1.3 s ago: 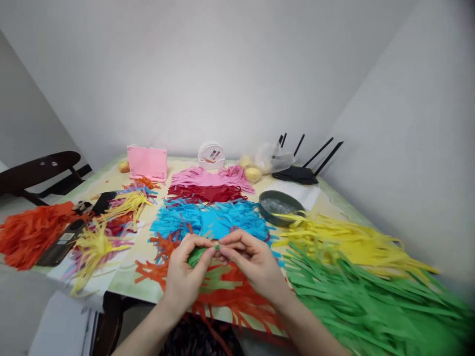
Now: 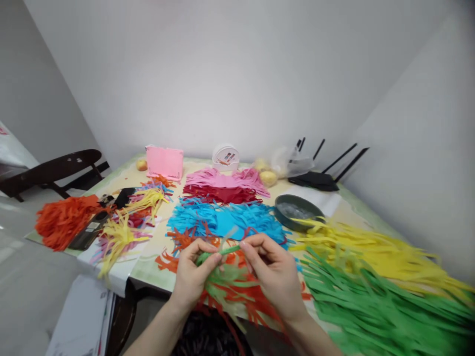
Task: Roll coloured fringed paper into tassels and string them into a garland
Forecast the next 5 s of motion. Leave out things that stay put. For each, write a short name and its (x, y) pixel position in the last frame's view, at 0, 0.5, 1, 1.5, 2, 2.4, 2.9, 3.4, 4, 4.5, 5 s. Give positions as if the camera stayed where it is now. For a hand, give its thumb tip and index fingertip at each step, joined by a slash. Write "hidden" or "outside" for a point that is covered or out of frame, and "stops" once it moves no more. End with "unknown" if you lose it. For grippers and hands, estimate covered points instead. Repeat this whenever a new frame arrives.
green paper tassel: (223, 272) (168, 220) (145, 198) stops
green fringed paper tassel: (386, 311) (386, 311) (386, 311) (392, 297) (397, 303) (400, 307) (410, 304) (441, 302) (312, 209) (235, 249) (248, 249)
left hand: (223, 255)/(218, 258) (148, 182)/(145, 179) (207, 187)/(206, 186) outside outside/(458, 338) outside/(463, 336) outside outside (280, 210)/(280, 212) (227, 250)/(234, 249) (233, 239)/(234, 236)
right hand: (241, 242)/(241, 254) (248, 252)/(242, 245) outside outside outside outside outside (471, 330)/(452, 305) outside/(471, 321) (254, 256)/(252, 259) (266, 234)/(266, 237)

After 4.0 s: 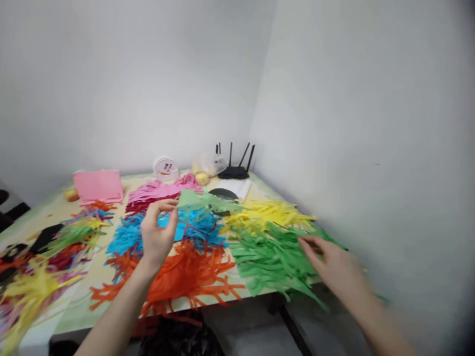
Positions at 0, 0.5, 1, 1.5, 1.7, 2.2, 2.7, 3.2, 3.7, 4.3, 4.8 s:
green fringed paper tassel: (204, 202) (149, 255) (156, 247) (156, 246) (155, 250) (160, 251) (161, 251) (162, 252) (164, 253) (166, 254) (168, 255)
left hand: (176, 210)/(175, 211) (146, 256)/(153, 254) (149, 245)/(152, 242) (133, 256)/(143, 257) (142, 255)/(156, 243) (160, 253)/(158, 259) (152, 248)/(154, 252) (145, 253)/(147, 264) (152, 255)/(152, 250) (152, 257)/(156, 259) (158, 258)/(162, 254)
right hand: (297, 245)/(292, 241) (166, 253)/(166, 256) (171, 231)/(175, 233) (184, 241)/(188, 246) (183, 245)/(184, 256) (179, 253)/(170, 246) (175, 248)/(179, 253) (185, 252)/(186, 257) (182, 252)/(181, 247) (185, 253)/(180, 256) (186, 255)/(182, 252)

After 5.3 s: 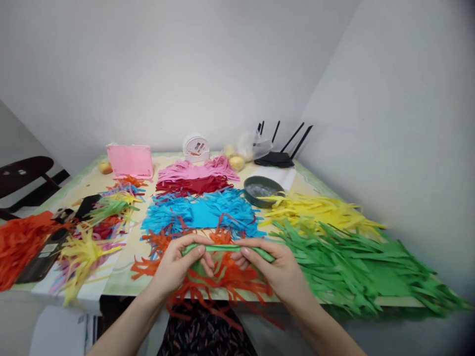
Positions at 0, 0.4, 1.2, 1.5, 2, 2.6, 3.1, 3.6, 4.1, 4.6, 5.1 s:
green fringed paper tassel: (223, 248) (224, 256) (212, 245) (209, 244) (186, 216) (189, 236) (191, 253) (181, 271) (188, 283) (187, 281) (96, 304)
left hand: (207, 247)/(210, 248) (204, 260)/(210, 269) (207, 261)/(221, 254) (207, 239)/(218, 235) (168, 196)/(169, 197) (192, 216)/(192, 218) (194, 231)/(196, 233) (186, 252)/(189, 255) (188, 256)/(189, 260) (189, 256)/(190, 256) (68, 280)/(81, 279)
right hand: (241, 249)/(233, 247) (247, 257)/(240, 264) (214, 264)/(218, 271) (211, 242)/(207, 247) (244, 181)/(243, 181) (251, 188)/(254, 186) (204, 231)/(203, 231) (193, 247)/(193, 251) (192, 252)/(191, 253) (193, 251)/(194, 260) (180, 277)/(177, 271)

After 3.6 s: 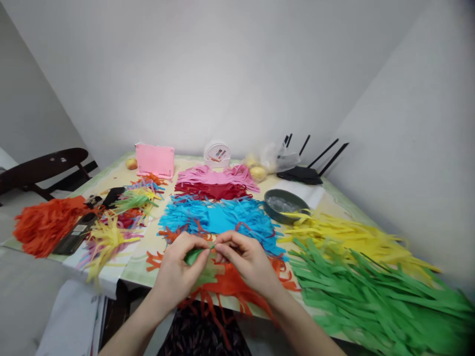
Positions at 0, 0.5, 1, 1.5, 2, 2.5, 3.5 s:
green fringed paper tassel: (202, 267) (207, 279) (206, 277) (122, 281) (109, 241) hidden hidden
left hand: (207, 250)/(210, 253) (209, 254)/(210, 257) (209, 254)/(210, 255) (101, 255)/(109, 257) (122, 246)/(125, 239) outside outside
right hand: (215, 245)/(214, 250) (214, 250)/(212, 251) (215, 250)/(214, 258) (200, 272)/(195, 267) unknown

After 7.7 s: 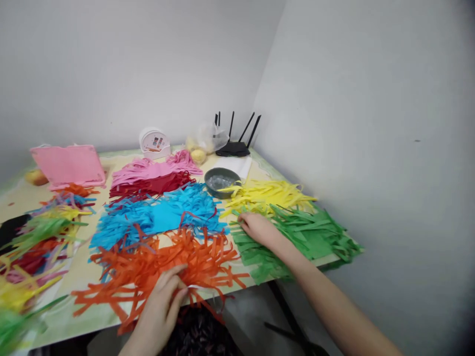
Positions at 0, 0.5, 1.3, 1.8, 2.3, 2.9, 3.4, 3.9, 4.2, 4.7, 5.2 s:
thin white ribbon: (199, 291) (185, 285) (185, 284) (184, 285) (191, 289) (193, 278) (148, 304) (139, 315) (139, 321) outside (75, 307)
left hand: (186, 288)/(186, 300) (169, 280)/(171, 277) (169, 281)/(169, 283) (167, 289)/(170, 284) (181, 286)/(182, 297) (186, 268)/(186, 281) (149, 290)/(152, 300) (142, 293)/(145, 305) (125, 298)/(129, 302) (93, 339)/(103, 349) (39, 307)/(49, 279)
right hand: (242, 224)/(236, 222) (233, 229)/(232, 217) (249, 231)/(244, 231) (245, 221)/(243, 224) (242, 225)/(238, 225) (236, 218)/(229, 206) (156, 288)/(153, 290) (145, 288)/(145, 295) (144, 311)/(146, 326) (88, 314)/(95, 327) (43, 261)/(52, 255)

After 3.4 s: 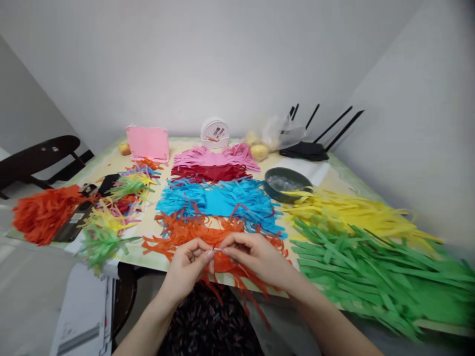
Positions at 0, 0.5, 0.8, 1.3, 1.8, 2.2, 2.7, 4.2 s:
green fringed paper tassel: (104, 247) (104, 247) (104, 247) (104, 247) (104, 247) (104, 247) (92, 247) (188, 248)
thin white ribbon: (212, 261) (205, 266) (204, 270) (168, 292) (143, 244) (144, 240) (171, 240) (243, 229)
bunch of multicoloured paper tassels: (113, 214) (113, 214) (113, 214) (113, 214) (113, 214) (115, 215) (104, 219) (206, 238)
left hand: (216, 250)/(213, 260) (208, 251)/(206, 261) (196, 248)/(194, 253) (167, 267)/(170, 278) (124, 234)/(129, 218) (123, 221)/(131, 209) (106, 217)/(107, 210) (221, 197)/(220, 213)
right hand: (221, 251)/(216, 252) (215, 247)/(211, 253) (209, 264)/(208, 276) (170, 248)/(171, 260) (128, 205)/(132, 202) (132, 213)/(134, 210) (139, 211)/(142, 206) (233, 203)/(228, 209)

